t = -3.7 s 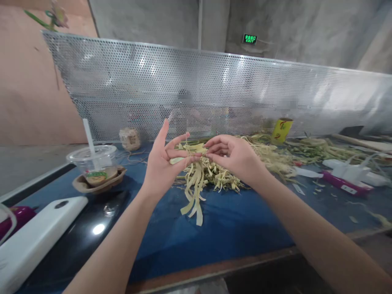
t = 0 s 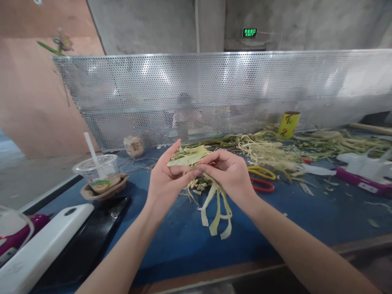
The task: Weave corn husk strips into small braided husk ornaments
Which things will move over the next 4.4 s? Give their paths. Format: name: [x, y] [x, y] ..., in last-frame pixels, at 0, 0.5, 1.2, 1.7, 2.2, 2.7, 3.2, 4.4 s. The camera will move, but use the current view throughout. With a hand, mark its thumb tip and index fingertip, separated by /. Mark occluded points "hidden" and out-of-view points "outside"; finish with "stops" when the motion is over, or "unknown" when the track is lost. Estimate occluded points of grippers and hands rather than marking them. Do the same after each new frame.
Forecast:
bunch of pale green corn husk strips: [214, 194] [211, 194] [216, 183] [216, 186] [212, 193] [215, 193] [213, 197] [217, 203]
left hand: [202, 172]/[178, 140] [197, 166]/[179, 143] [197, 164]/[178, 144] [201, 173]/[178, 141] [200, 173]/[180, 144] [200, 174]/[180, 143] [200, 171]/[186, 147] [201, 177]/[200, 166]
right hand: [199, 166]/[204, 166] [199, 169]/[191, 162] [207, 159]/[201, 161] [204, 166]/[202, 156] [201, 169]/[192, 169] [204, 167]/[195, 169] [207, 170]/[193, 171] [213, 181]/[198, 180]

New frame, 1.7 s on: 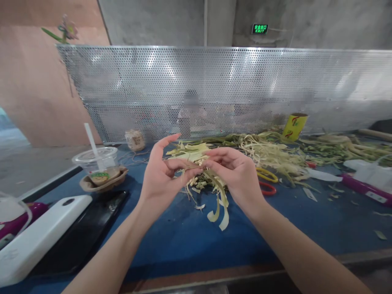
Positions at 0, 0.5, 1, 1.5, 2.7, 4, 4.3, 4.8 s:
bunch of pale green corn husk strips: [216, 186] [212, 193] [215, 193] [213, 197] [217, 204] [217, 210] [216, 207] [222, 205]
left hand: [201, 171]/[179, 136] [200, 171]/[181, 139] [200, 172]/[181, 139] [200, 169]/[186, 144] [201, 175]/[201, 164] [205, 182]/[203, 174] [204, 180]/[202, 179] [202, 175]/[197, 157]
right hand: [204, 164]/[203, 154] [202, 167]/[192, 167] [205, 165]/[195, 167] [207, 169]/[193, 168] [213, 180]/[198, 179] [218, 180]/[204, 185] [216, 180]/[204, 182] [214, 172]/[204, 163]

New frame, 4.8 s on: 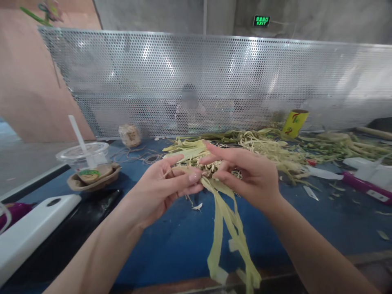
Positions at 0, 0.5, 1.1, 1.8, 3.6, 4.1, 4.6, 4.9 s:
bunch of pale green corn husk strips: [223, 208] [222, 201] [221, 196] [222, 197] [225, 209] [222, 208] [222, 203] [230, 205]
left hand: [201, 175]/[196, 154] [204, 172]/[162, 126] [203, 174]/[148, 124] [204, 174]/[178, 129] [202, 171]/[158, 129] [202, 174]/[162, 134] [196, 177]/[205, 169] [200, 178]/[186, 144]
right hand: [215, 172]/[204, 161] [211, 171]/[201, 169] [209, 166]/[210, 162] [212, 172]/[217, 174] [215, 158]/[229, 165] [216, 157]/[227, 166] [215, 170]/[224, 171] [215, 173]/[225, 175]

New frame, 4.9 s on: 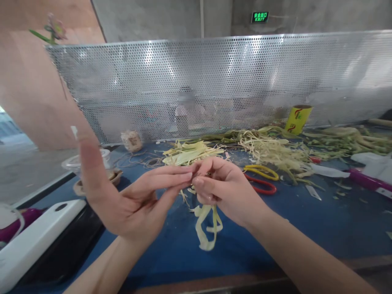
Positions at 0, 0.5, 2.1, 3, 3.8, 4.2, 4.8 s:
bunch of pale green corn husk strips: [205, 211] [210, 232] [214, 201] [190, 207] [178, 204] [179, 206] [171, 207]
left hand: [184, 183]/[144, 158] [200, 219]/[161, 122] [192, 177]/[136, 123] [189, 178]/[139, 127] [187, 172]/[140, 144] [191, 178]/[118, 135] [189, 174]/[141, 139]
right hand: [194, 179]/[206, 180] [197, 226]/[204, 217] [195, 174]/[191, 176] [196, 172]/[188, 173] [197, 174]/[184, 174] [194, 172]/[185, 169] [194, 175]/[186, 174]

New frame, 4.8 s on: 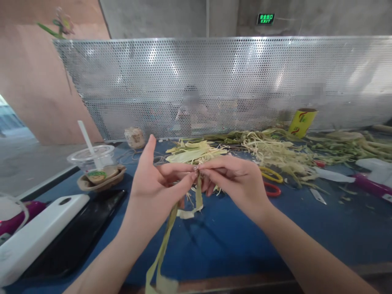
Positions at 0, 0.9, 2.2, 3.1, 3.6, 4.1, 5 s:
bunch of pale green corn husk strips: [181, 204] [181, 216] [182, 215] [184, 195] [186, 189] [191, 209] [196, 194]
left hand: [199, 172]/[150, 135] [201, 170]/[152, 133] [200, 172]/[154, 145] [198, 174]/[138, 138] [209, 180]/[135, 141] [207, 184]/[173, 141] [200, 187]/[171, 137]
right hand: [205, 173]/[197, 172] [206, 171]/[202, 173] [210, 172]/[201, 169] [204, 173]/[205, 175] [210, 172]/[207, 177] [209, 177]/[212, 184] [208, 179]/[215, 188]

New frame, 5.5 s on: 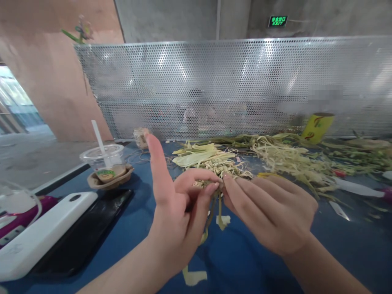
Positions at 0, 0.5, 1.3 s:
bunch of pale green corn husk strips: [211, 208] [207, 208] [202, 210]
right hand: [229, 193]/[222, 181] [224, 188]/[221, 174] [221, 186]/[217, 182]

